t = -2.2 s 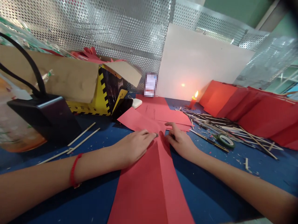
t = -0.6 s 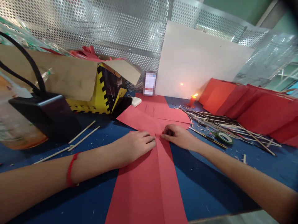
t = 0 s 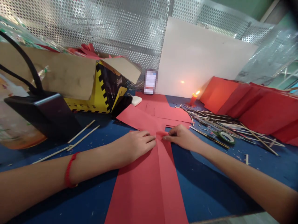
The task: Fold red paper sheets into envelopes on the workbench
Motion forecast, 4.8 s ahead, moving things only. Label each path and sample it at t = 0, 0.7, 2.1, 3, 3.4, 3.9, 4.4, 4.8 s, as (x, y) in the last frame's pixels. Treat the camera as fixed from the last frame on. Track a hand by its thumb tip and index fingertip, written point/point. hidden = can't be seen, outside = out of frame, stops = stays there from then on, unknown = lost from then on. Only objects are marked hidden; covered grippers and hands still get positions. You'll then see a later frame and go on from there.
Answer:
large red paper sheets: (139, 179) (140, 179) (149, 164) (150, 156) (151, 154) (149, 150) (148, 155) (146, 153)
wide red paper strip: hidden hidden (176, 150) (180, 153) (197, 146) (206, 138) (215, 131) (222, 126)
left hand: (145, 146)/(153, 146) (146, 146)/(155, 144) (155, 162)/(160, 150) (161, 185)/(165, 187) (161, 186)/(167, 186) (162, 201)/(166, 194) (159, 204)/(167, 199) (157, 205)/(162, 201)
right hand: (162, 138)/(175, 142) (163, 140)/(175, 145) (173, 146)/(181, 153) (186, 162)/(192, 172) (207, 158)/(216, 166) unknown

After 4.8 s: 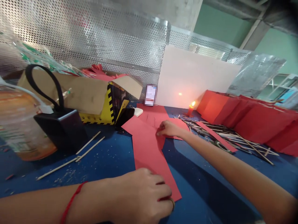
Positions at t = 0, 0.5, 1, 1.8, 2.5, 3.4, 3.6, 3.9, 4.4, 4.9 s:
large red paper sheets: (150, 163) (151, 153) (157, 144) (160, 136) (162, 143) (162, 139) stops
trimmed red paper sheet: (142, 128) (138, 143) hidden hidden hidden hidden hidden hidden hidden hidden
left hand: (162, 214)/(166, 209) (160, 189)/(166, 183) (153, 143)/(155, 129) (152, 134)/(150, 127) (151, 132)/(147, 117) (152, 135)/(151, 131) stops
right hand: (158, 135)/(160, 131) (167, 155)/(166, 151) (170, 144)/(169, 140) (177, 135)/(176, 129) (180, 136)/(182, 122) (180, 134)/(181, 131) (179, 136)/(181, 133) (178, 138)/(178, 133) (178, 138)/(178, 132) (179, 137)/(179, 135)

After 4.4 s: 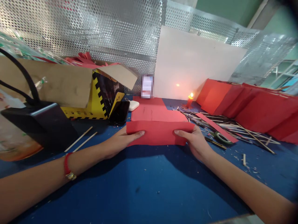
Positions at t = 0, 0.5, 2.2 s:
large red paper sheets: (159, 133) (158, 132) (144, 165)
left hand: (146, 131)/(146, 124) (145, 130)/(146, 124) (162, 175)/(170, 160)
right hand: (175, 131)/(175, 125) (176, 130)/(176, 127) (178, 183)/(169, 178)

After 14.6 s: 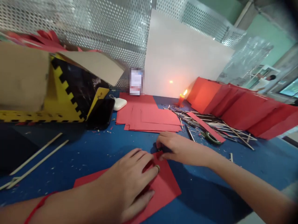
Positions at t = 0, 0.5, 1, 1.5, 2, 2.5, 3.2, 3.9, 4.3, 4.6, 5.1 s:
large red paper sheets: (130, 190) (115, 204) (112, 193) (110, 202) (107, 202) (105, 200) (89, 200) (86, 204) (87, 207) (85, 209) (86, 205)
narrow red paper strip: hidden hidden hidden hidden hidden hidden (151, 162) (152, 163) (156, 177) (165, 167) (193, 136)
left hand: (152, 188)/(158, 175) (145, 158)/(148, 143) (141, 151)/(141, 142) (141, 174)/(133, 164) (146, 168)/(133, 163) (144, 166)/(144, 136) (139, 172)/(136, 164) (134, 177)/(132, 169) (145, 164)/(128, 167) (146, 161)/(128, 167) (146, 154)/(132, 166)
right hand: (161, 155)/(158, 151) (149, 158)/(149, 149) (157, 168)/(157, 157) (154, 155)/(157, 153) (154, 147)/(157, 138) (148, 148)/(147, 135) (148, 161)/(157, 160) (158, 187)/(162, 183) (144, 157)/(155, 158) (149, 150)/(163, 154) (180, 126)/(186, 130)

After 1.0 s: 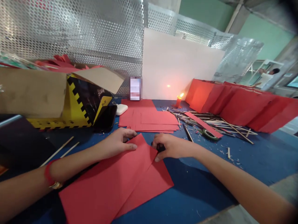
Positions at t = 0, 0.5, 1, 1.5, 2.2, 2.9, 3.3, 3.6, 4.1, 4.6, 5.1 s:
large red paper sheets: (116, 184) (115, 189) (113, 187) (111, 187) (98, 185) (96, 188) (97, 190) (95, 191) (96, 190) (101, 186) (102, 181)
narrow red paper strip: hidden hidden hidden hidden (146, 152) (147, 154) (149, 164) (158, 155) (186, 132) (183, 134) hidden
left hand: (140, 147)/(140, 140) (140, 166)/(134, 159) (144, 160)/(134, 158) (143, 160)/(143, 135) (138, 164)/(136, 159) (134, 168)/(133, 163) (143, 157)/(129, 161) (144, 155)/(129, 160) (143, 149)/(133, 161) (143, 144)/(135, 154) (139, 137)/(135, 146)
right hand: (156, 163)/(156, 153) (152, 151)/(154, 149) (149, 142)/(153, 135) (145, 143)/(145, 133) (144, 153)/(154, 154) (154, 175)/(158, 173) (141, 151)/(152, 152) (145, 145)/(159, 148) (175, 125)/(181, 128) (147, 158)/(153, 167) (167, 140)/(174, 148)

